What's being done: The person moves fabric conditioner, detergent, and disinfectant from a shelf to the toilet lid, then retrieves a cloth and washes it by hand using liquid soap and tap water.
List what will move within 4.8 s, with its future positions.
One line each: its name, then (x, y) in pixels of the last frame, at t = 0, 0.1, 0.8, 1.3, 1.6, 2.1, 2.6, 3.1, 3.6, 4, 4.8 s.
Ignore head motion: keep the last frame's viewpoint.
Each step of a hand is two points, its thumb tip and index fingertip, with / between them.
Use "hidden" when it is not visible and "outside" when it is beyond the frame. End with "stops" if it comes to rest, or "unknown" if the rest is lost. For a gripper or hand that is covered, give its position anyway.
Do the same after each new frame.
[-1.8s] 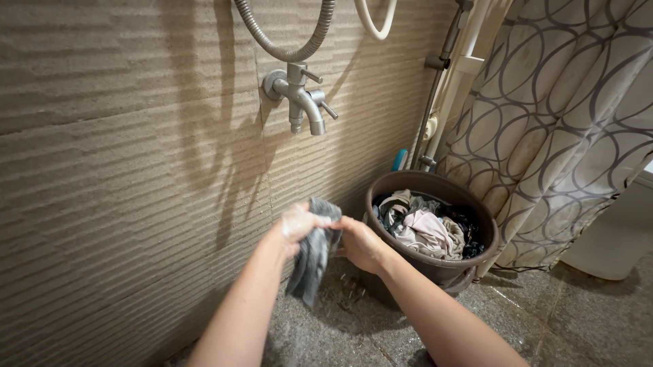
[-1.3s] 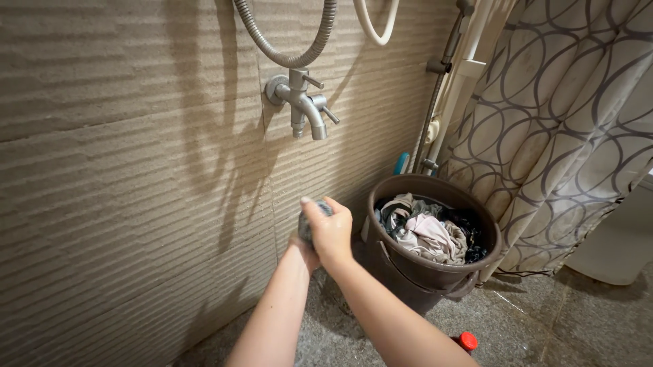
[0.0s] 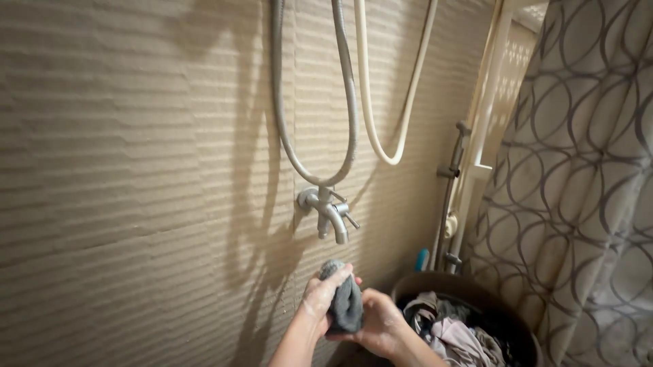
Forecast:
small gray cloth: (344, 300) (343, 299) (341, 303) (348, 307) (359, 317) (401, 293) outside outside outside outside hidden
left hand: (347, 268)/(345, 266) (348, 266)/(339, 258) (322, 262)/(332, 274) (338, 313)/(344, 308) (360, 308)/(365, 301) (406, 269)/(413, 265) outside outside outside outside unknown
right hand: (353, 292)/(336, 289) (357, 288)/(335, 289) (358, 295)/(348, 300) (358, 274)/(347, 274) (393, 276)/(383, 273) (450, 249)/(418, 254) outside outside outside outside unknown

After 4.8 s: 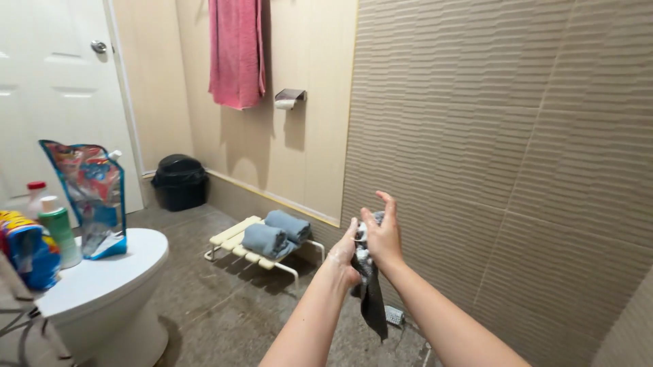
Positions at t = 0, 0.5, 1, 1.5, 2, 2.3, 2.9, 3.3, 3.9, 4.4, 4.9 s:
small gray cloth: (368, 275) (356, 263) (315, 251) (315, 274) (282, 282) (272, 283) (269, 336) (264, 352) outside (269, 354) outside
left hand: (357, 221)/(370, 230) (327, 243)/(333, 242) (321, 248)/(331, 247) (311, 264)/(315, 256) (277, 277)/(290, 272) (275, 270)/(286, 272) (265, 279)/(271, 276) (257, 344)/(266, 339) (260, 323)/(273, 340) (248, 363)/(260, 362) (258, 362)/(264, 366)
right hand: (361, 211)/(369, 206) (385, 259)/(373, 265) (311, 250)/(321, 250) (316, 262)/(312, 265) (284, 259)/(284, 258) (275, 269)/(283, 272) (277, 301)/(267, 313) (264, 314)/(262, 319) (275, 329)/(257, 348) (273, 337)/(264, 333) (260, 349)/(263, 355)

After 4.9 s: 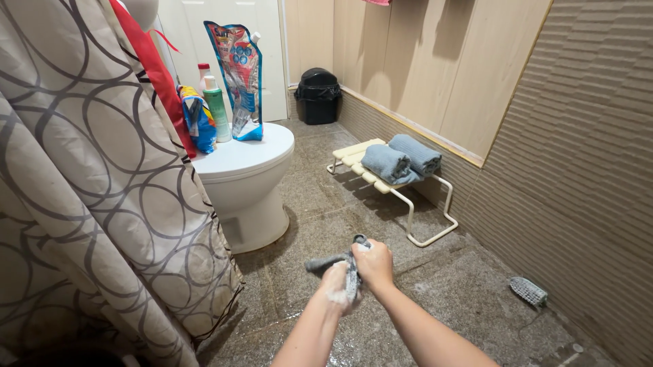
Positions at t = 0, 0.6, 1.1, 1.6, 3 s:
small gray cloth: (345, 268) (356, 262) (361, 270) (346, 267) (371, 282)
left hand: (351, 258)/(355, 263) (342, 234)/(348, 232) (345, 245)/(361, 250) (352, 258)/(360, 266) (382, 299)/(357, 270)
right hand: (354, 248)/(357, 254) (365, 259)/(353, 269) (312, 265)/(329, 269) (340, 263)/(345, 275) (367, 242)/(366, 259)

